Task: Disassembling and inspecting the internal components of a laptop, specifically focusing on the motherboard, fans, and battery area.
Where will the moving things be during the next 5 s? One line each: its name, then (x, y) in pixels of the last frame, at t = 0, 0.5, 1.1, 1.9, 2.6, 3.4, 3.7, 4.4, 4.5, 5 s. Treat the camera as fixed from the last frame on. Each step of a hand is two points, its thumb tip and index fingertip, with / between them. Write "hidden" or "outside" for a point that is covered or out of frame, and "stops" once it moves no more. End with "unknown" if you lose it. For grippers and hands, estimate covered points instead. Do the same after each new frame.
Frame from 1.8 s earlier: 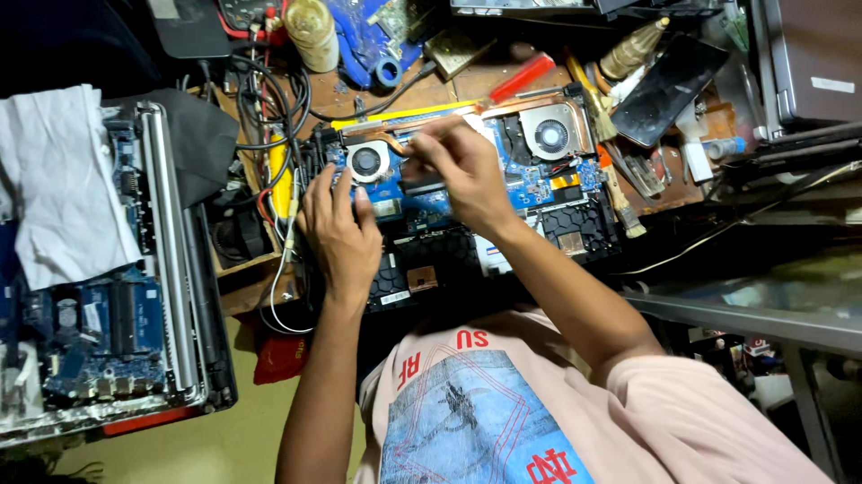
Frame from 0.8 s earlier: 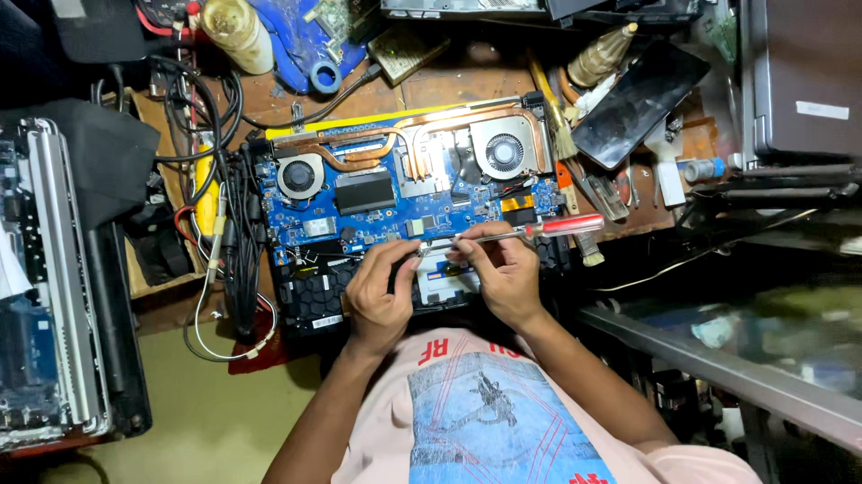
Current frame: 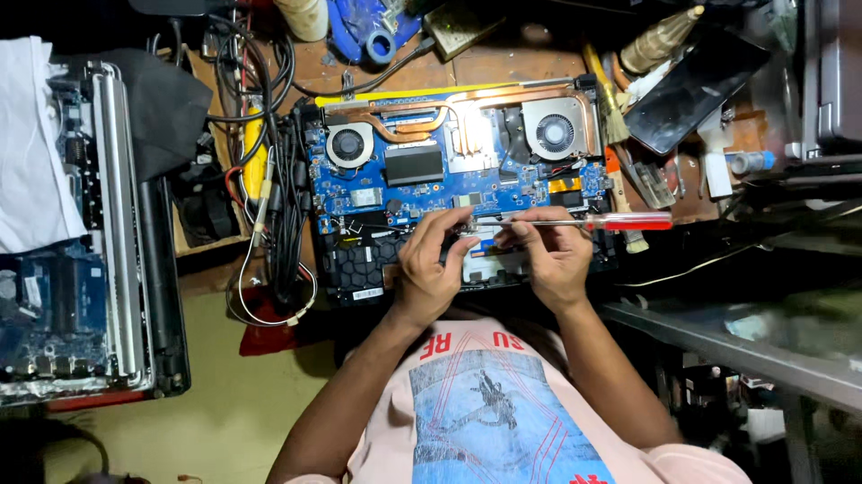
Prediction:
red-handled screwdriver: (582, 222) (583, 220) (585, 224) (556, 130) (384, 138) (304, 152) (275, 172) (409, 176) (415, 180) (429, 182)
flat black laptop battery: outside outside outside outside (685, 20) (499, 193) (482, 259) (505, 261) (505, 261) (511, 253)
left hand: (476, 236)/(469, 207) (462, 234)/(467, 218) (472, 241)/(475, 219) (492, 227)/(511, 247) (401, 233)/(412, 228) (401, 240)/(362, 263) (379, 248)/(344, 276) (416, 251)/(392, 279) (422, 253)/(394, 281) (441, 251)/(409, 275)
right hand: (514, 223)/(514, 221) (525, 220)/(523, 219) (521, 224)/(520, 224) (662, 15)/(633, 25) outside (432, 261)/(435, 256) (564, 231)/(536, 227) (593, 258)/(599, 236) stops

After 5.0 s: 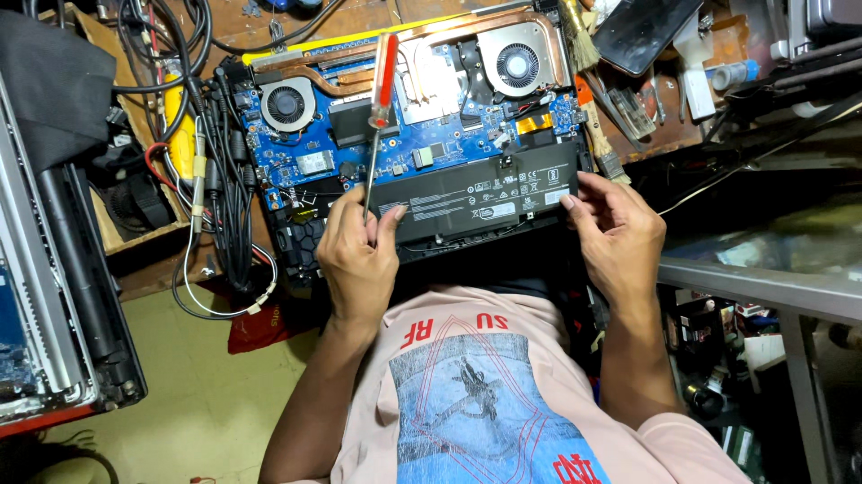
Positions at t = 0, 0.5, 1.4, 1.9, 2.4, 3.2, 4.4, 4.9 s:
red-handled screwdriver: (377, 130) (372, 129) (369, 163) (367, 169) (373, 170) (396, 169) (608, 169) (559, 133)
left hand: (402, 208)/(371, 238) (400, 210)/(372, 245) (396, 229)/(369, 269) (395, 235)/(365, 274) (399, 232)/(371, 273) (395, 225)/(377, 271) (459, 216)/(469, 218) (476, 189)/(478, 181)
right hand: (569, 194)/(580, 173) (562, 199)/(578, 175) (542, 210)/(570, 176) (562, 203)/(572, 187) (557, 199)/(559, 182) (577, 210)/(569, 190) (527, 185)/(496, 197) (511, 150)/(485, 163)

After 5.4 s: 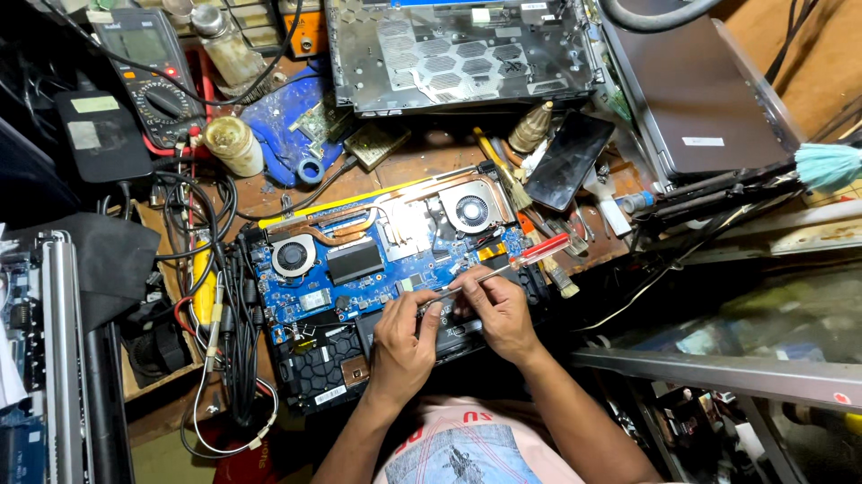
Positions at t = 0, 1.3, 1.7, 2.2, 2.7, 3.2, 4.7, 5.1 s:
red-handled screwdriver: (513, 263) (399, 211) (401, 215) (403, 218) (396, 218) (389, 217) (396, 217) (398, 217)
small metal bracket: hidden hidden hidden hidden hidden (447, 206) (490, 193) (489, 202)
left hand: (437, 307)/(437, 300) (373, 297)/(394, 315) (373, 301)/(392, 317) (372, 304)/(387, 319) (367, 305)/(386, 319) (364, 302)/(386, 322) (370, 303)/(391, 316) (372, 301)/(393, 315)
right hand: (467, 283)/(451, 292) (419, 90)/(428, 94) (427, 80)/(430, 86) (402, 60)/(410, 67) (413, 55)/(417, 77) (452, 214)/(460, 209) (499, 195)/(497, 184) (495, 211)/(488, 200)

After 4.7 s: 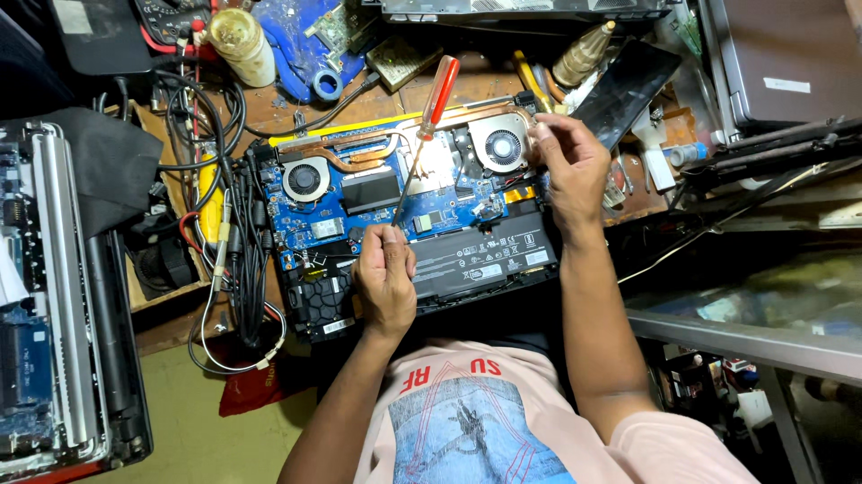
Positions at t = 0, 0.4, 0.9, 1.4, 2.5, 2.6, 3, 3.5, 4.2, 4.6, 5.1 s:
small metal bracket: (529, 122) (526, 134) (522, 136) (520, 150) (529, 150) (529, 151) (527, 152) (530, 156) hidden hidden hidden
right hand: (539, 125)/(539, 113) (531, 146)/(525, 132) (536, 142)/(536, 139) (517, 150)/(520, 148) (530, 151)/(524, 136) (527, 151)/(525, 134) (526, 151)/(530, 140) (530, 156)/(519, 129) (524, 160)/(520, 131) (521, 159)/(518, 138) (519, 151)/(524, 133)

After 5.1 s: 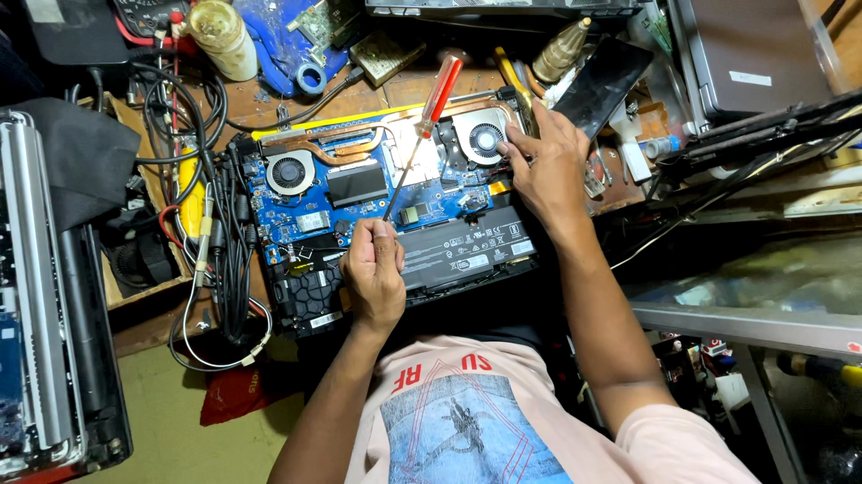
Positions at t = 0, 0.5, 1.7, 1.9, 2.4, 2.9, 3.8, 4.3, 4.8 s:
red-handled screwdriver: (422, 136) (422, 137) (628, 184) (626, 185) (625, 187) (617, 187) (616, 186) (669, 191) (626, 147)
left hand: (378, 224)/(399, 244) (378, 224)/(399, 244) (457, 166)/(456, 156) (461, 162)/(456, 159) (461, 150)/(458, 159) (482, 156)/(482, 172) (492, 158)/(494, 173) (519, 174)/(529, 168) (495, 165)/(495, 158)
right hand: (501, 146)/(506, 128) (504, 144)/(510, 123) (569, 173)/(566, 170) (574, 170)/(571, 168) (574, 172)/(573, 167) (569, 179)/(572, 174) (561, 177)/(566, 173) (622, 166)/(622, 165) (569, 141)/(563, 146)

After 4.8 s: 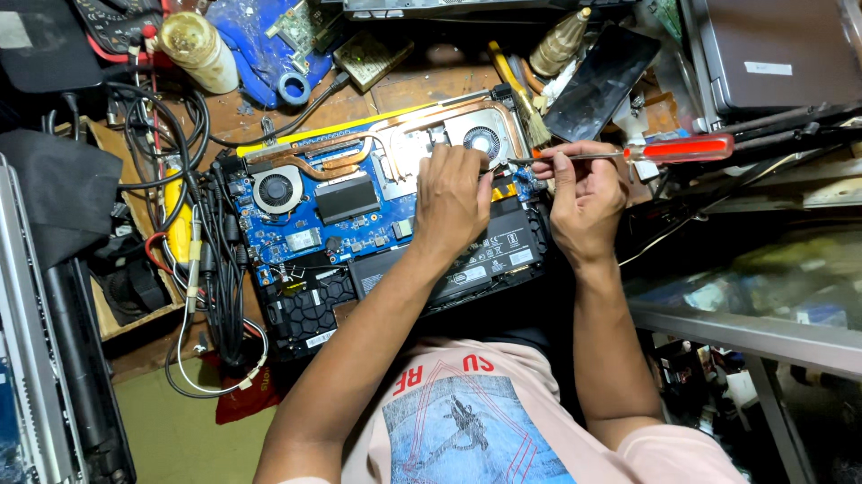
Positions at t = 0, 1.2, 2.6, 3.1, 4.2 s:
red-handled screwdriver: (625, 155) (565, 132) (584, 135) (565, 127) (633, 131)
left hand: (487, 173)/(487, 164) (484, 177)/(500, 161) (480, 180)/(499, 153) (488, 183)/(508, 153) (495, 186)/(490, 160)
right hand: (564, 149)/(557, 153) (528, 144)/(536, 149) (521, 138)/(529, 119) (516, 138)/(519, 138) (562, 129)/(558, 133)

